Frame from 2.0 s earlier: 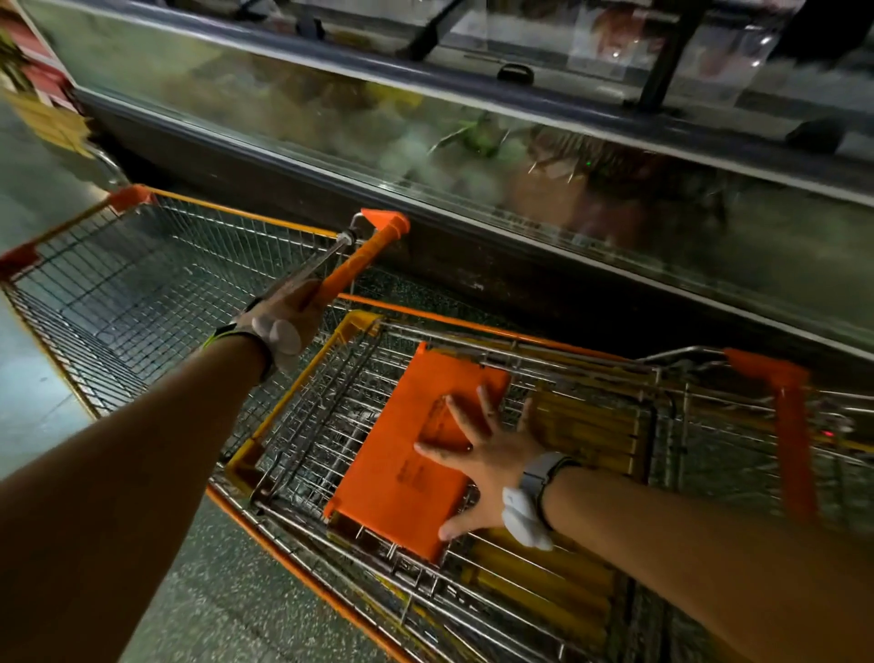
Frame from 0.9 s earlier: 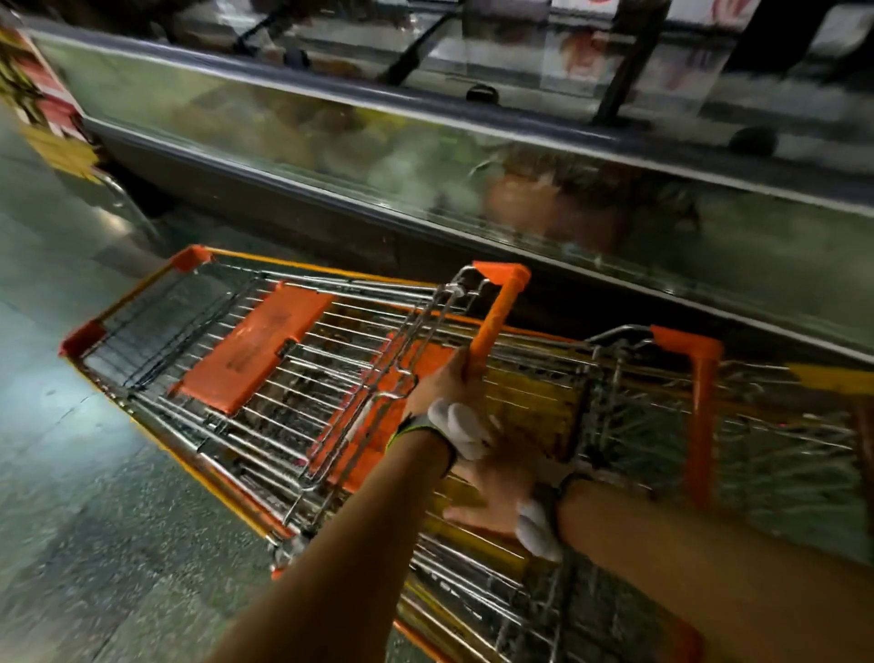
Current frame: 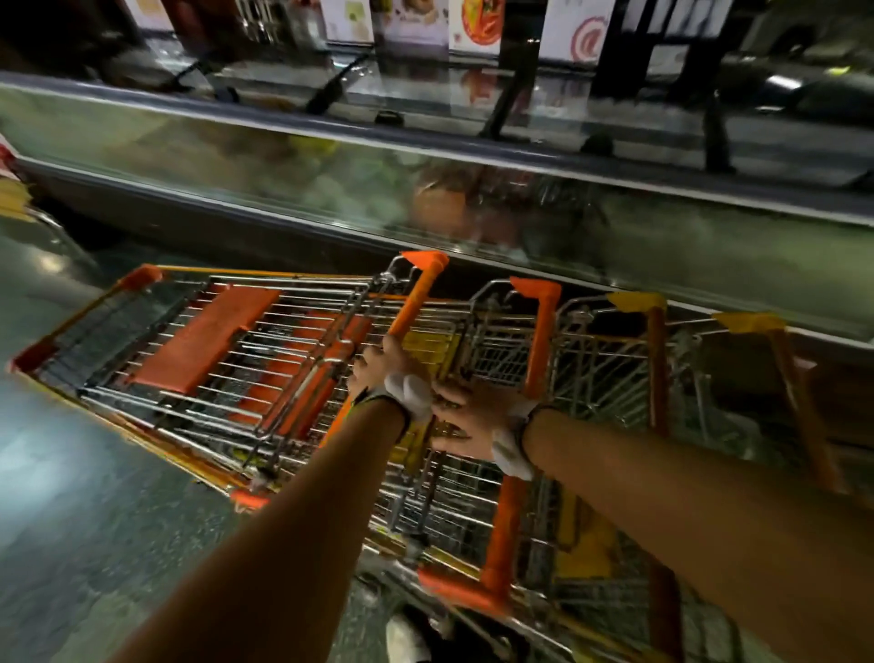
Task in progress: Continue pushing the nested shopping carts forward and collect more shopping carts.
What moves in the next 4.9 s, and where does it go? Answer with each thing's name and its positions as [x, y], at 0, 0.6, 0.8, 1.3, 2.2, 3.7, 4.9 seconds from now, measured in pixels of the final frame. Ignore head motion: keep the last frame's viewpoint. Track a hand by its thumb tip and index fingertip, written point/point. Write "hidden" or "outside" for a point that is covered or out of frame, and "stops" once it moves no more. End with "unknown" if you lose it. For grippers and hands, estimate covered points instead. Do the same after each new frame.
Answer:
row of nested shopping carts: [505, 444] [569, 476] [590, 493] [626, 478] [692, 442] [574, 364] [304, 246]
orange-handled shopping cart: [239, 362] [280, 387] [280, 387] [330, 378] [373, 336] [308, 285] [117, 209]
left hand: [409, 368]/[390, 346] [594, 481]/[538, 440] [655, 494]/[589, 466] [696, 506]/[637, 516] [746, 520]/[690, 522] [610, 451]/[566, 468] [329, 301]/[292, 315]
right hand: [429, 439]/[423, 392] [621, 466]/[590, 432] [649, 477]/[638, 464] [687, 478]/[644, 459] [744, 428]/[687, 398] [641, 373]/[593, 361] [368, 252]/[345, 250]

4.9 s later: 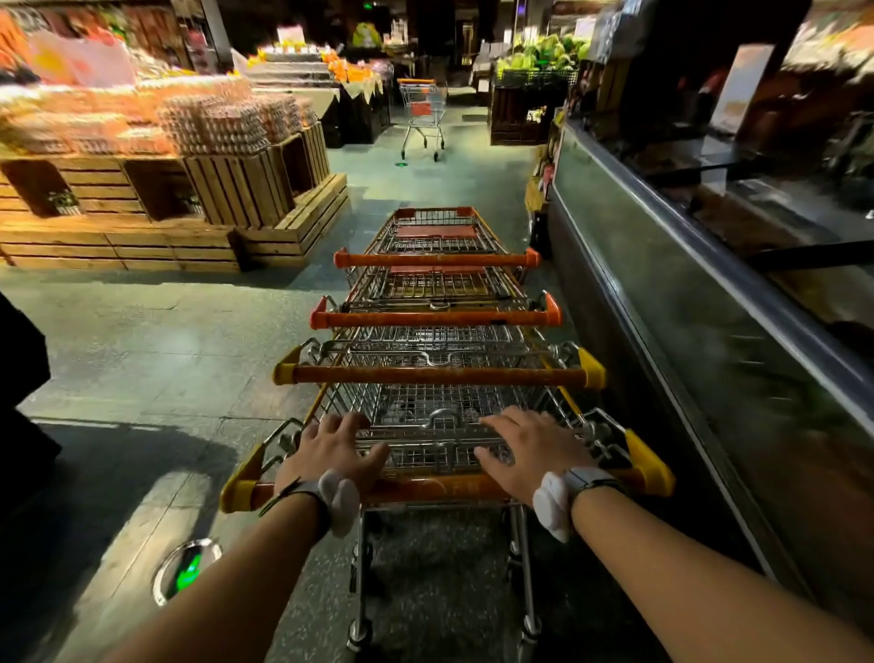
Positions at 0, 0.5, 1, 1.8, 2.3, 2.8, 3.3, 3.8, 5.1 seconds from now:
row of nested shopping carts: [437, 376] [467, 277] [456, 219] [440, 165] [433, 144] [422, 128] [414, 117] [411, 109] [405, 92]
orange-handled shopping cart: [436, 246] [460, 185] [447, 148] [433, 114] [427, 102] [416, 91] [411, 84] [408, 80] [402, 69]
left hand: [387, 441]/[365, 414] [432, 320]/[412, 309] [433, 246]/[415, 242] [425, 183]/[413, 181] [418, 157]/[409, 158] [409, 139]/[401, 141] [403, 126]/[396, 130] [400, 118]/[395, 120] [397, 98]/[393, 100]
right hand: [475, 446]/[482, 418] [497, 316]/[499, 306] [480, 241]/[482, 238] [457, 178]/[459, 178] [445, 155]/[448, 156] [432, 137]/[434, 137] [422, 126]/[425, 126] [418, 116]/[421, 118] [410, 98]/[413, 99]

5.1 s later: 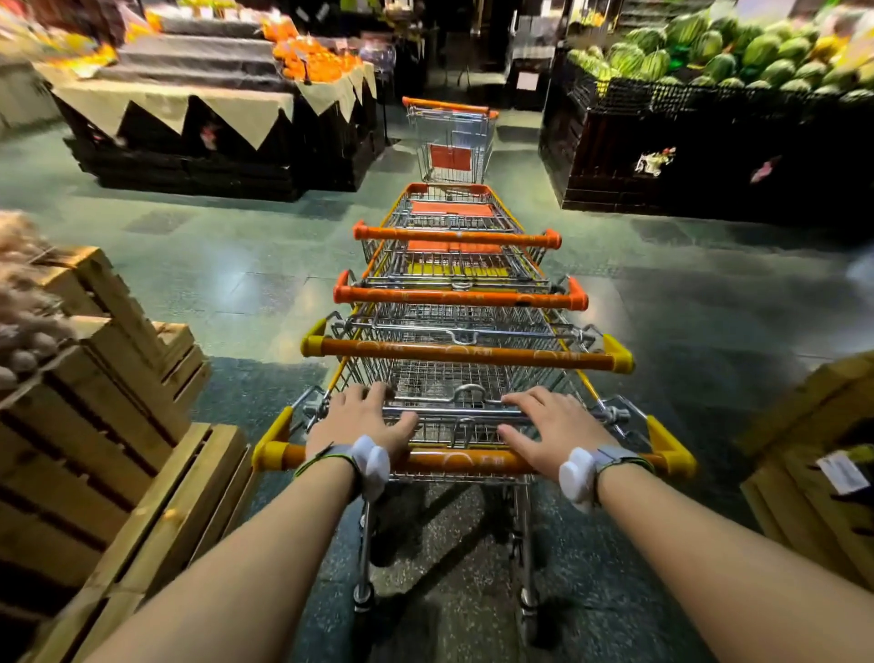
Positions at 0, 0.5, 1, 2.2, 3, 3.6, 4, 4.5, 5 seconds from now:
row of nested shopping carts: [462, 358] [441, 260] [431, 211] [420, 165] [425, 147] [431, 165] stops
orange-handled shopping cart: [453, 223] [440, 177] [435, 151] [426, 124] [439, 142] [460, 174] [462, 192] stops
left hand: [412, 409]/[387, 386] [406, 280]/[389, 274] [401, 221]/[391, 223] [386, 139]/[384, 152] [379, 101]/[377, 101] [385, 102]/[385, 102] [407, 102]/[408, 95] [412, 102]/[413, 96] [415, 106]/[414, 103]
right hand: [500, 423]/[503, 394] [465, 290]/[470, 281] [450, 226]/[455, 227] [430, 134]/[438, 146] [390, 108]/[393, 113] [392, 125]/[404, 123] [399, 128]/[411, 126] stops

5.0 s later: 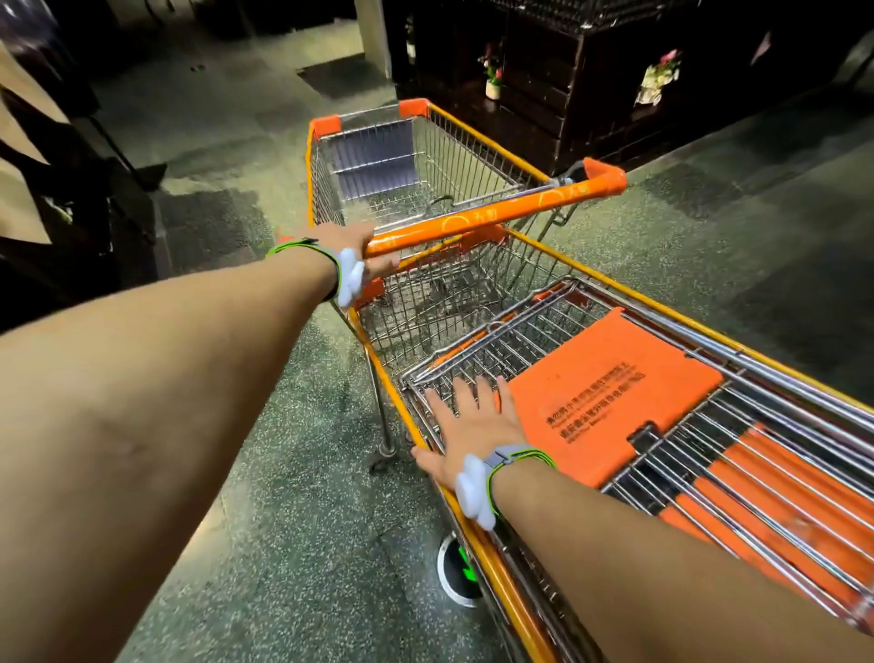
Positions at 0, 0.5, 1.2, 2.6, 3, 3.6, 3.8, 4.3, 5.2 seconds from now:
row of nested shopping carts: [744, 581] [744, 581] [744, 581] [744, 581] [744, 581] [744, 581] [744, 581] [744, 581] outside
orange-handled shopping cart: [608, 410] [608, 410] [608, 410] [608, 410] [608, 410] [608, 410] [608, 410] [608, 410] [660, 470]
orange-handled shopping cart with blue panel: [423, 205] [406, 232] [422, 271] [451, 296] [479, 313] [503, 328] [518, 341] [556, 383] [653, 483]
left hand: [373, 264]/[364, 256] [435, 279]/[394, 292] [469, 349]/[431, 373] [603, 458]/[542, 466] [668, 511]/[604, 516] [765, 574]/[681, 572] [802, 621]/[710, 619] outside unknown
right hand: [414, 445]/[430, 382] [422, 452]/[437, 389] [425, 470]/[435, 405] [613, 551]/[561, 475] [672, 642]/[623, 535] outside outside outside unknown

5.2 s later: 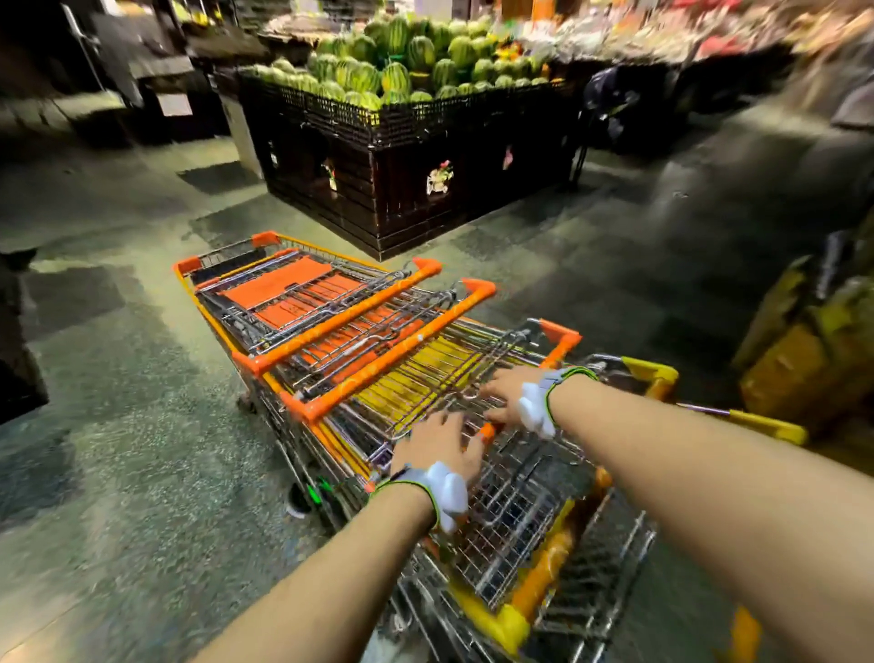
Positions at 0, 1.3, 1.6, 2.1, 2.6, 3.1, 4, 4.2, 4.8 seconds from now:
row of nested shopping carts: [492, 458] [446, 451] [439, 448] [437, 452] [420, 445] [410, 437] [347, 396] [326, 381] [281, 332]
orange-handled shopping cart: [348, 335] [351, 329] [348, 326] [343, 334] [337, 350] [331, 351] [282, 322] [265, 310] [229, 278]
orange-handled shopping cart with blue panel: [294, 301] [399, 290] [395, 271] [376, 257] [339, 262] [313, 263] [252, 229] [231, 214] [183, 183]
left hand: [480, 437]/[461, 420] [464, 439]/[431, 447] [442, 454]/[421, 459] [399, 382]/[370, 387] [350, 346]/[322, 340] [320, 330]/[286, 323] [241, 310]/[219, 281] [239, 300]/[199, 265] [190, 234]/[165, 229]
right hand: [487, 414]/[488, 400] [551, 413]/[532, 389] [533, 381]/[517, 360] [459, 341]/[440, 318] [394, 318]/[384, 292] [372, 297]/[365, 281] [340, 266]/[301, 264] [313, 252]/[284, 253] [253, 221]/[244, 220]

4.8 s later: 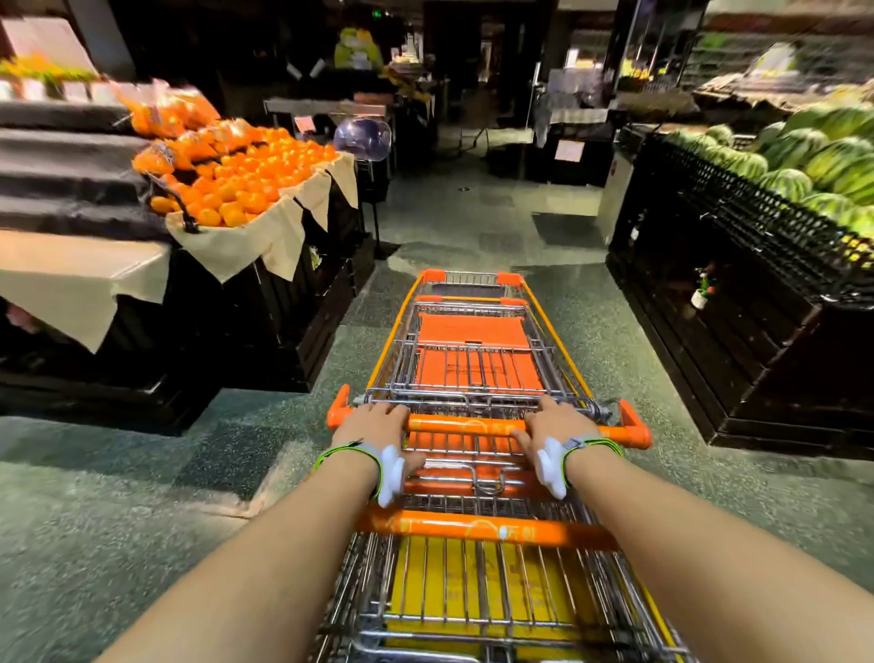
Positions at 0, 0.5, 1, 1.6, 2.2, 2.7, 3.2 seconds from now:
row of nested shopping carts: [485, 595] [477, 428] [483, 342] [495, 278] [502, 243] [512, 216] [521, 200]
orange-handled shopping cart: [475, 444] [476, 339] [481, 278] [488, 232] [493, 205] [502, 185] [509, 174]
orange-handled shopping cart with blue panel: [472, 351] [475, 273] [482, 229] [486, 193] [488, 173] [497, 157] [503, 149]
left hand: [423, 454]/[404, 413] [432, 336]/[423, 310] [443, 280]/[444, 263] [450, 237]/[457, 229] unknown
right hand: [543, 490]/[532, 444] [515, 336]/[522, 338] [511, 270]/[518, 273] [512, 227]/[515, 229] [511, 196]/[514, 199] [514, 174]/[521, 177] [518, 165]/[525, 171]

